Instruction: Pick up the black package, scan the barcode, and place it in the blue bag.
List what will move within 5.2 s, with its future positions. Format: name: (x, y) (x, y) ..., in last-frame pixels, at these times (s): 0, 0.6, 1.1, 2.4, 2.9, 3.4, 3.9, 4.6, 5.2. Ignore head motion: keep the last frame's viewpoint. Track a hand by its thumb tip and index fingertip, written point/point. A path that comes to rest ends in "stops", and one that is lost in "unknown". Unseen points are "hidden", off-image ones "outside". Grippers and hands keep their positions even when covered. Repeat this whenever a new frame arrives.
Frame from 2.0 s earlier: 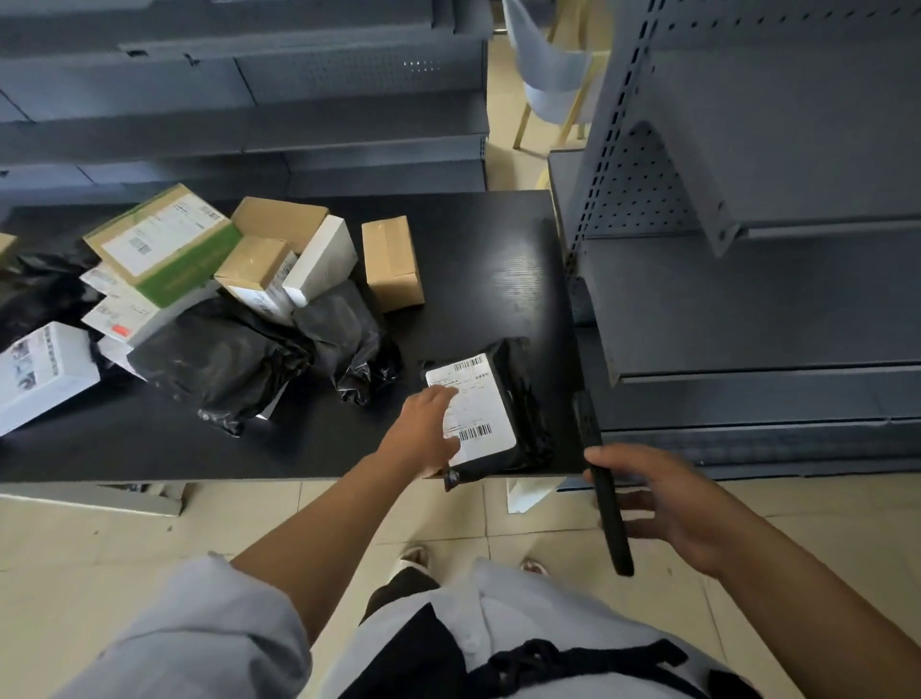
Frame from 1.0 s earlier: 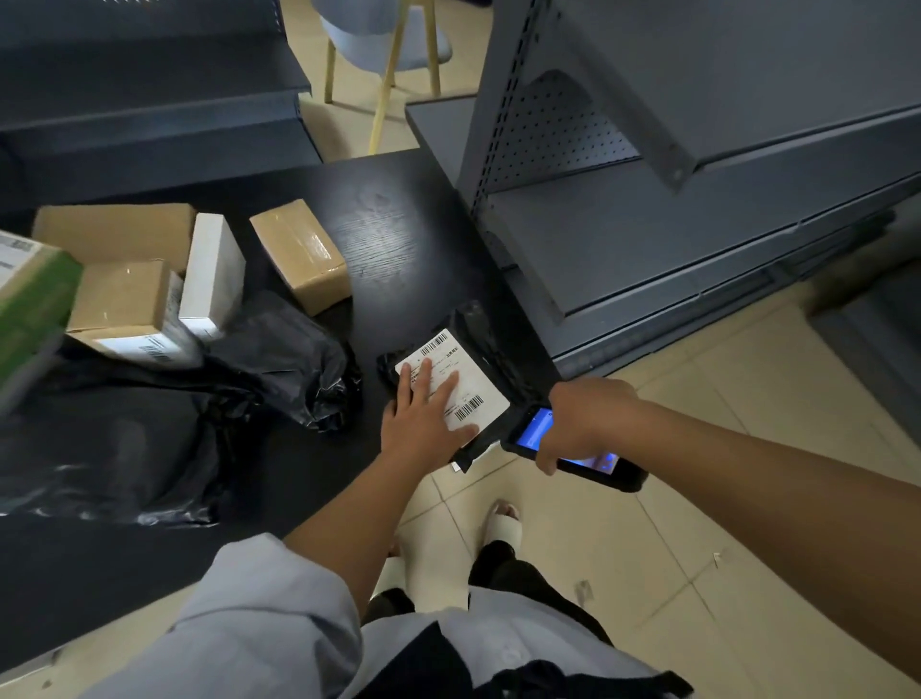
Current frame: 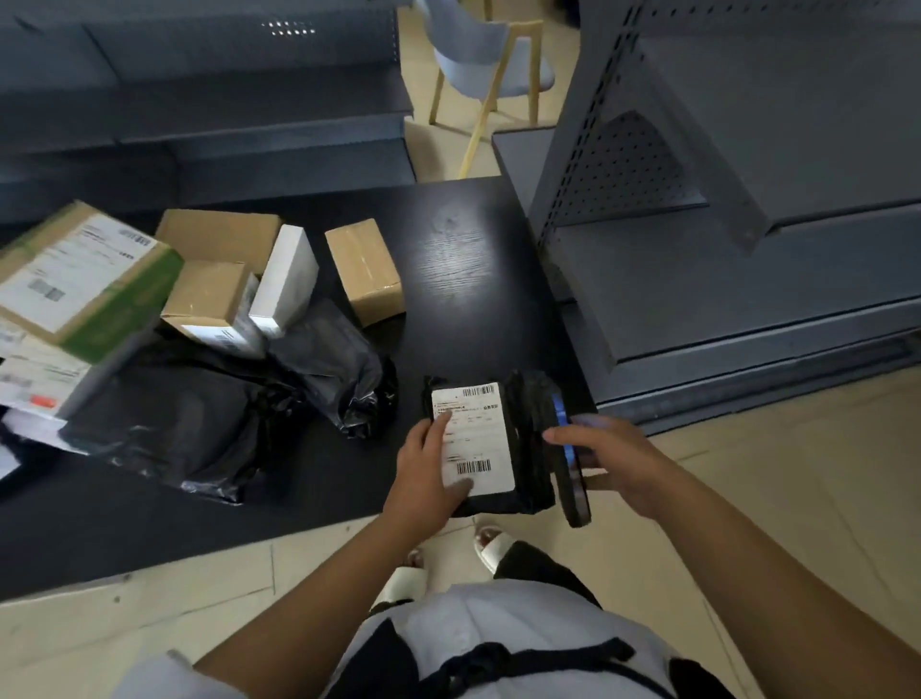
black handheld barcode scanner: (566, 455) (536, 449) (456, 504) outside outside outside outside outside outside
flat black package with white label: (485, 442) (503, 443) (405, 527) outside outside outside outside outside hidden
left hand: (467, 484)/(450, 415) (469, 475)/(459, 452) (374, 580)/(351, 562) outside outside outside outside outside outside
right hand: (543, 439)/(548, 437) (522, 439)/(510, 429) (445, 506)/(417, 486) outside outside outside outside outside outside

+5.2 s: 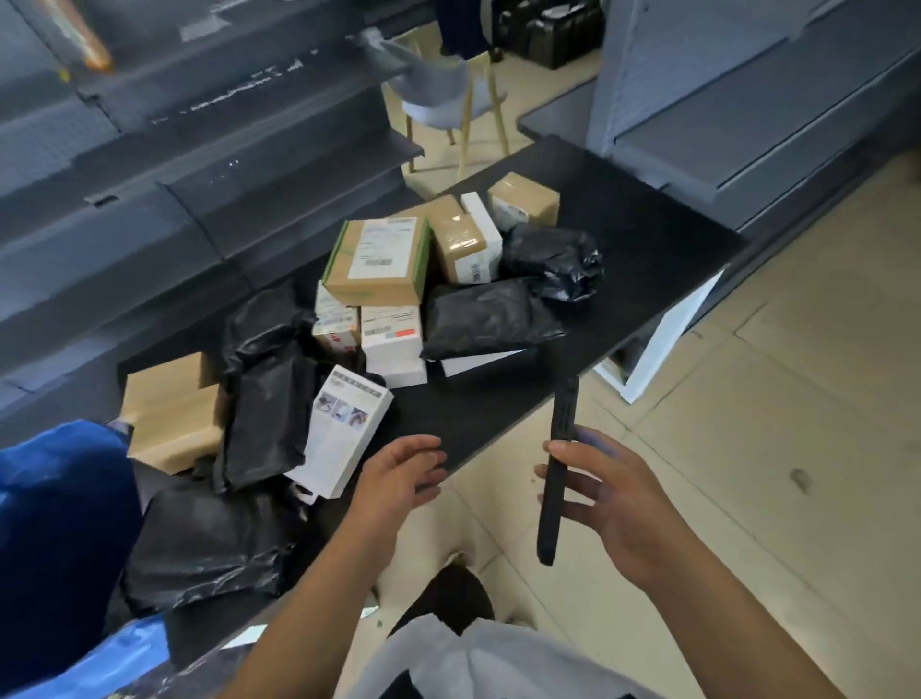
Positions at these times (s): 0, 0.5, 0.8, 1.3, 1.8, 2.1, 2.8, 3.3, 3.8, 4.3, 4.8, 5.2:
black handheld barcode scanner: (557, 468) (689, 323) (725, 251) (731, 187) (775, 183) (783, 188) (803, 180) (821, 171) (819, 177) (831, 167) (840, 170) (830, 173)
small crumpled black package with label: (553, 261) (553, 261) (562, 252) (572, 260) (630, 235) (632, 242) (626, 251) (644, 241) (647, 259) (655, 250) (651, 261) (647, 251)
left hand: (431, 453)/(439, 443) (556, 278)/(564, 268) (554, 253)/(565, 216) (569, 262)/(562, 217) (667, 228)/(604, 210) (665, 254)/(616, 234) (646, 228)/(599, 254) (673, 226)/(624, 218) (658, 259)/(637, 262) (700, 234)/(633, 223) (648, 265)/(649, 217) (627, 254)/(654, 203)
right hand: (547, 441)/(544, 429) (673, 305)/(675, 302) (712, 231)/(710, 240) (725, 169)/(707, 176) (767, 171)/(750, 176) (773, 174)/(755, 183) (795, 165)/(773, 176) (810, 160)/(798, 163) (811, 165)/(793, 170) (825, 152)/(800, 161) (835, 156)/(813, 164) (820, 161)/(809, 167)

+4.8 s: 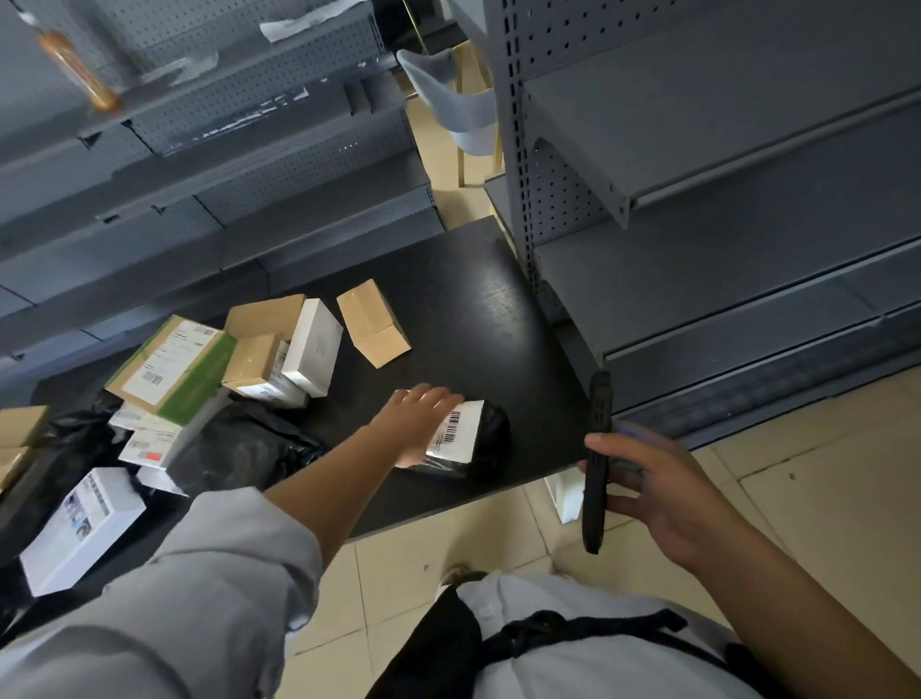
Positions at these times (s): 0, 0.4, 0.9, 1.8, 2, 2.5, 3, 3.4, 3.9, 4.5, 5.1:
black handheld barcode scanner: (596, 461) (574, 461) (483, 458) (468, 481) (473, 484) (464, 423) (465, 413) (387, 429) (48, 597) outside outside
small crumpled black package with label: (463, 437) (461, 428) (470, 420) (492, 421) (492, 422) (475, 431) (455, 450) (387, 473) (153, 578) outside outside
left hand: (424, 455)/(458, 390) (406, 433)/(452, 381) (448, 443)/(420, 390) (439, 445)/(432, 389) (438, 446)/(432, 388) (423, 457)/(428, 396) (416, 435)/(420, 422) (336, 475)/(340, 445) outside outside outside
right hand: (585, 441)/(578, 431) (564, 440)/(563, 437) (449, 441)/(479, 428) (434, 484)/(465, 458) (436, 487)/(474, 461) (442, 407)/(457, 407) (445, 405)/(456, 394) (366, 423)/(367, 407) (16, 602)/(17, 575) outside outside

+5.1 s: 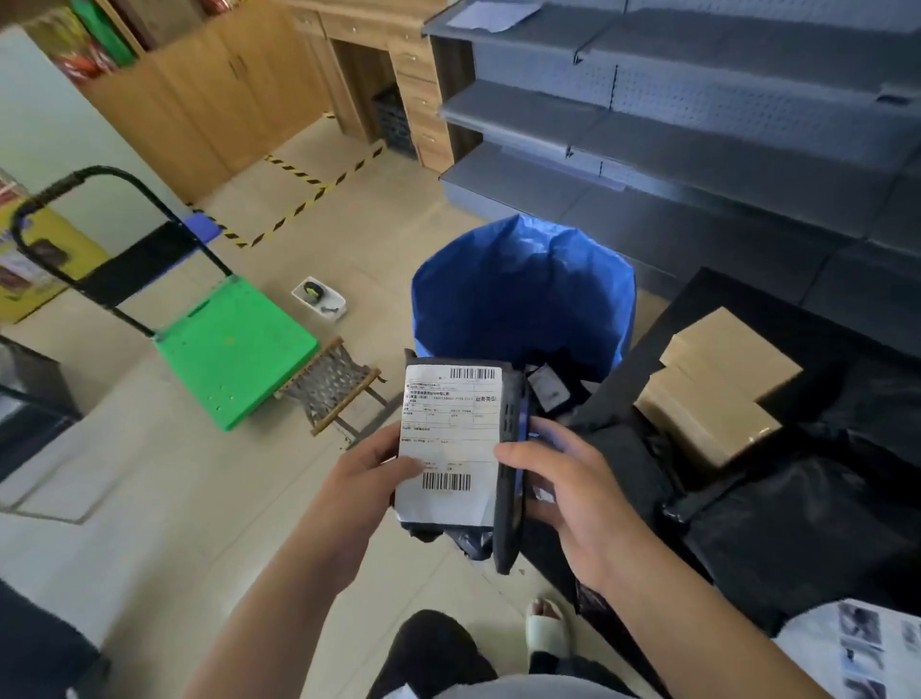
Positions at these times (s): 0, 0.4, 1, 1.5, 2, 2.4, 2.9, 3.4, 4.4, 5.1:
black handheld barcode scanner: (509, 471) (509, 409) (493, 347) (506, 437) outside outside hidden hidden hidden hidden
small crumpled black package with label: (452, 451) (476, 416) (519, 345) (531, 397) (531, 397) hidden hidden hidden hidden hidden
left hand: (409, 471)/(433, 427) (446, 367)/(438, 372) (484, 304)/(475, 298) (483, 330)/(490, 330) (590, 544)/(604, 550) outside outside outside outside outside
right hand: (500, 454)/(493, 426) (505, 390)/(511, 375) (485, 324)/(524, 332) (518, 427)/(534, 414) outside outside unknown

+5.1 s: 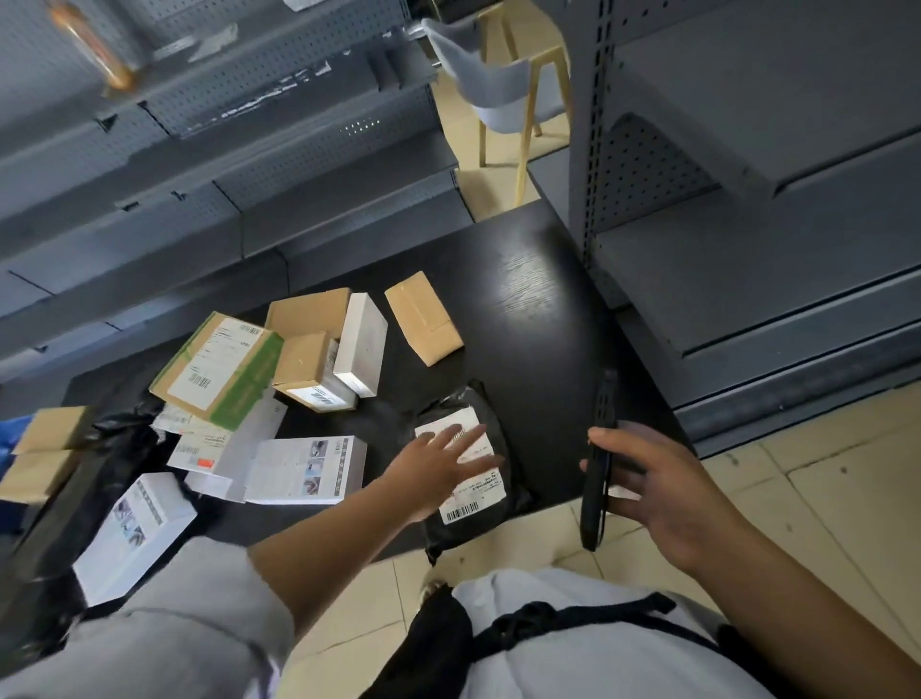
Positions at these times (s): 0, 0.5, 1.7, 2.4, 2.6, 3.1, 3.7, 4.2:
black handheld barcode scanner: (599, 460) (650, 490) (517, 513) (486, 537) (479, 534) (480, 480) (475, 473) (340, 543)
large black package with white label: (463, 468) (454, 460) (476, 441) (482, 443) (479, 445) (466, 479) (459, 493) (333, 565)
left hand: (439, 483)/(498, 448) (473, 488)/(465, 406) (468, 477)/(448, 416) (456, 484)/(448, 418) (451, 488)/(448, 420) (430, 503)/(430, 440) (413, 503)/(418, 483) (255, 605)/(257, 595)
right hand: (587, 433)/(583, 428) (642, 462)/(635, 452) (472, 515)/(511, 493) (443, 536)/(491, 527) (436, 535)/(484, 526) (451, 473)/(481, 475) (449, 463)/(457, 456) (319, 542)/(314, 524)

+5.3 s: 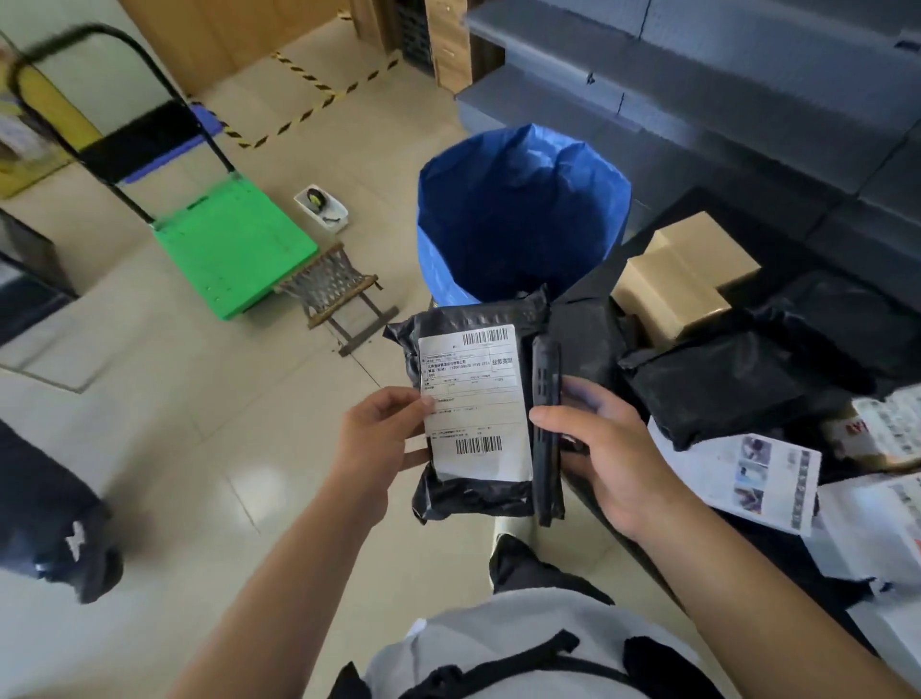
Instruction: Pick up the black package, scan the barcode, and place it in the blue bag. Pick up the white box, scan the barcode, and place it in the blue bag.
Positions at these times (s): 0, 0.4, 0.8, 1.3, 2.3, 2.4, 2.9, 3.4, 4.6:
black handheld barcode scanner: (545, 429) (520, 295) (545, 233) (510, 253) (705, 627) outside outside outside outside
large black package with white label: (475, 406) (458, 283) (456, 202) (516, 194) hidden hidden hidden hidden hidden
white box with hang tab: (892, 631) (892, 631) (892, 631) (892, 631) (892, 631) (892, 631) (892, 631) outside outside
left hand: (430, 402)/(429, 407) (416, 277)/(415, 282) (456, 188)/(451, 185) (520, 178)/(525, 176) (659, 484)/(677, 492) (676, 560)/(699, 575) outside outside outside
right hand: (534, 414)/(530, 385) (510, 277)/(509, 262) (543, 217)/(545, 209) (520, 241)/(528, 233) (741, 602)/(742, 583) outside outside outside outside

